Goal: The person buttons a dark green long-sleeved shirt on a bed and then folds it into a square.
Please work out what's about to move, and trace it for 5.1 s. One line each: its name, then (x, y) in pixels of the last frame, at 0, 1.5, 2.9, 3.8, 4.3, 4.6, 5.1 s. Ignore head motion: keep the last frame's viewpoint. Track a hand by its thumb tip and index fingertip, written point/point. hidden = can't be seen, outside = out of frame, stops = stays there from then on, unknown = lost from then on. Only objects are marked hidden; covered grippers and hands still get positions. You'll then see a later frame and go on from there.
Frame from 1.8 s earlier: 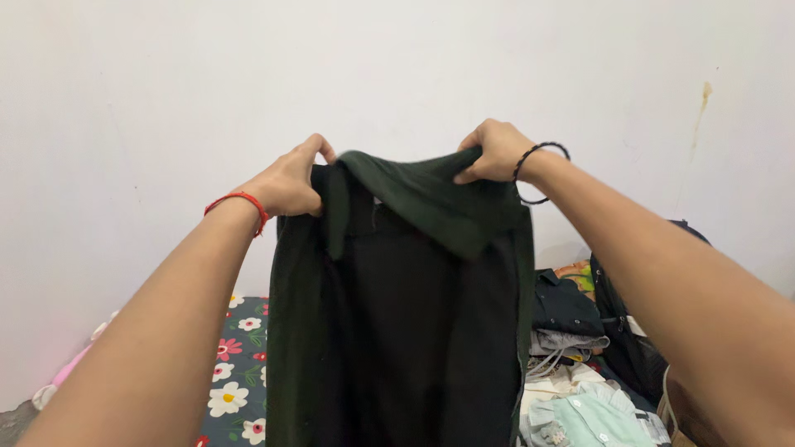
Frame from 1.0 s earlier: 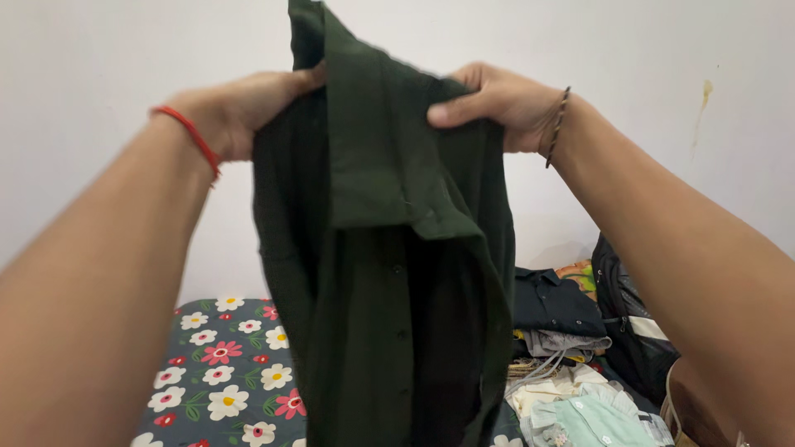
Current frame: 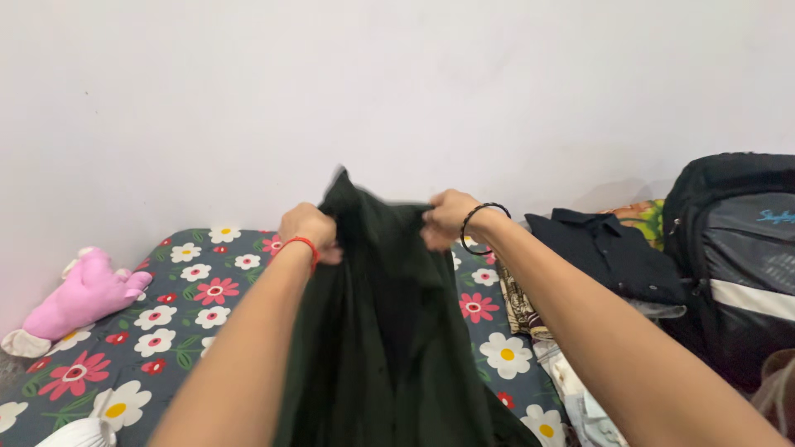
dark green long-sleeved shirt: (385, 348) (384, 403) outside (391, 446) (392, 424) (389, 431) (389, 443)
left hand: (330, 225)/(329, 237) outside outside outside outside outside outside
right hand: (429, 233)/(433, 231) outside outside outside outside outside outside

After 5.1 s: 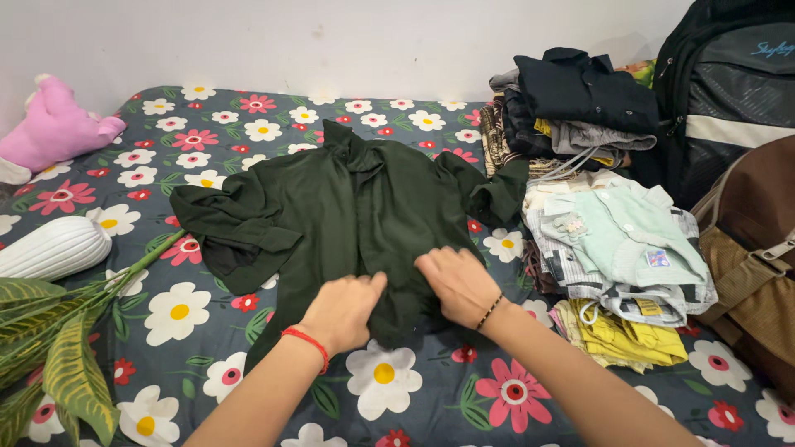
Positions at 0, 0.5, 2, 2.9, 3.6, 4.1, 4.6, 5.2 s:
dark green long-sleeved shirt: (368, 238) (369, 251) (374, 272) (374, 273) (371, 261) stops
left hand: (357, 313)/(373, 284) (362, 360)/(374, 337) (408, 387)/(397, 362) (395, 370)/(385, 365) (400, 312)/(399, 310) (401, 327)/(401, 321) (403, 333)/(403, 324) (398, 330)/(395, 323)
right hand: (443, 288)/(422, 267) (465, 355)/(423, 323) (449, 355)/(434, 330) (413, 391)/(435, 371) (424, 309)/(423, 299) (411, 321)/(417, 322) (407, 325)/(414, 324) (410, 324)/(406, 326)

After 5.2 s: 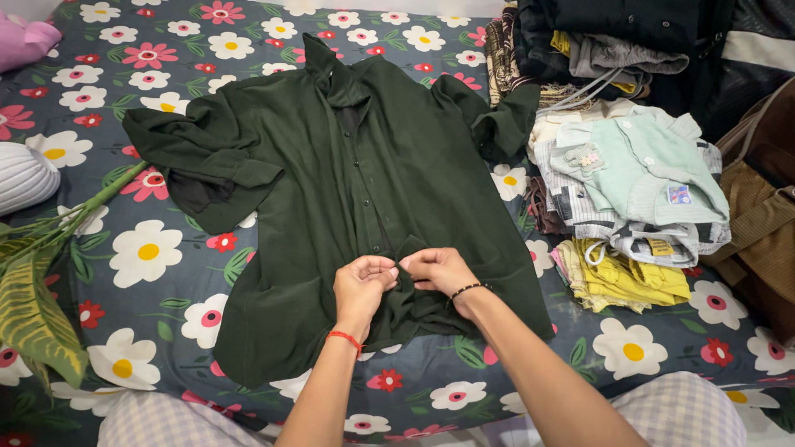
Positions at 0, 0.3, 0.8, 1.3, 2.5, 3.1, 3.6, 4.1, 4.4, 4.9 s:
left hand: (393, 270)/(390, 263) (398, 267)/(394, 267) (391, 265)/(386, 261) (394, 270)/(389, 266) (388, 253)/(385, 247) (381, 246)/(383, 244) (380, 246)/(382, 242) (379, 248)/(382, 242) (384, 247)/(381, 243) (378, 243)/(374, 238)
right hand: (406, 264)/(402, 267) (401, 273)/(403, 270) (396, 278)/(402, 269) (402, 273)/(406, 271) (409, 269)/(415, 265) (397, 243)/(396, 238) (393, 246)/(392, 240) (390, 249)/(390, 248) stops

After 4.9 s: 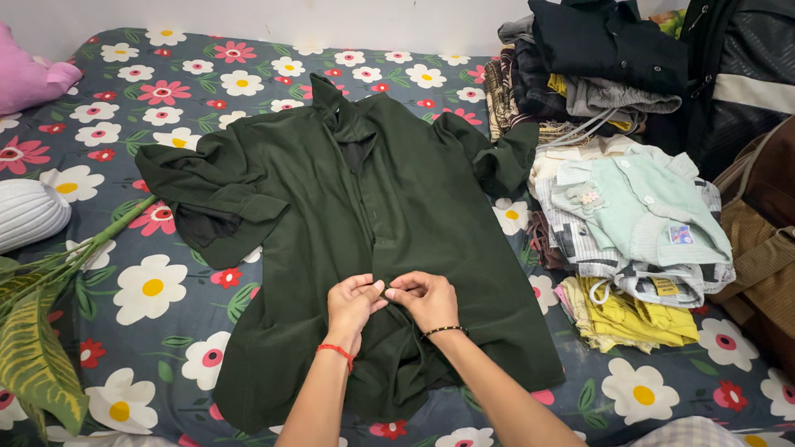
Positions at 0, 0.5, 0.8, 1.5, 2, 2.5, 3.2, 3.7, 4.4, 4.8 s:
left hand: (380, 283)/(375, 276) (381, 290)/(378, 278) (383, 292)/(381, 282) (385, 280)/(390, 274) (369, 246)/(369, 236) (366, 236)/(371, 235) (367, 237)/(370, 236) (366, 237)/(370, 235) (369, 234)/(364, 231) (367, 238)/(363, 233)
right hand: (390, 293)/(396, 284) (389, 294)/(389, 291) (395, 294)/(396, 292) (380, 253)/(391, 243) (391, 239)/(397, 241) (378, 232)/(384, 230) (377, 238)/(380, 234) (378, 238)/(378, 237) (375, 242)/(378, 239) (374, 244)/(378, 239)

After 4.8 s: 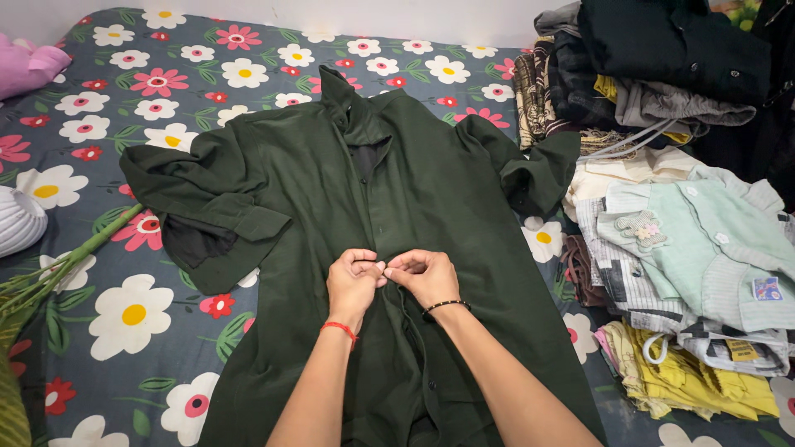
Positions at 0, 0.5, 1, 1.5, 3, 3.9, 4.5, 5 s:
dark green long-sleeved shirt: (381, 246) (380, 245) (375, 248) (383, 283) (385, 296) stops
left hand: (380, 263)/(375, 256) (380, 266)/(371, 258) (379, 283)/(369, 270) (293, 342)/(283, 298) (390, 297)/(389, 297) (394, 284)/(393, 281) (393, 288)/(392, 286) (392, 290)/(393, 289)
right hand: (389, 273)/(393, 265) (392, 269)/(393, 265) (387, 286)/(392, 259) (414, 324)/(409, 301) (406, 294)/(412, 289) (402, 282)/(409, 273) (411, 274)/(410, 270) (403, 286)/(409, 275)

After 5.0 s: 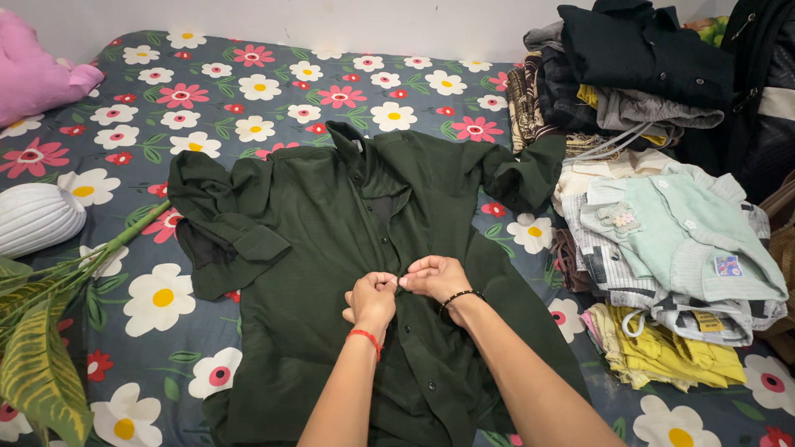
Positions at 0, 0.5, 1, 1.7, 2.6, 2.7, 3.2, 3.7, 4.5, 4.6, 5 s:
left hand: (395, 284)/(397, 283) (392, 285)/(393, 284) (391, 283)/(390, 281) (392, 281)/(386, 282) (393, 281)/(392, 287) (396, 283)/(392, 288) (391, 283)/(391, 286) (395, 285)/(391, 290) (382, 241)/(379, 234) (382, 239)/(378, 236) (383, 246)/(385, 242)
right hand: (405, 279)/(411, 270) (402, 287)/(404, 284) (400, 290)/(404, 286) (401, 288)/(405, 283) (401, 287)/(405, 283) (400, 290)/(405, 285) (400, 287)/(406, 282) (408, 270)/(401, 277) (401, 235)/(399, 239) (398, 235)/(397, 241) (392, 226)/(398, 237)

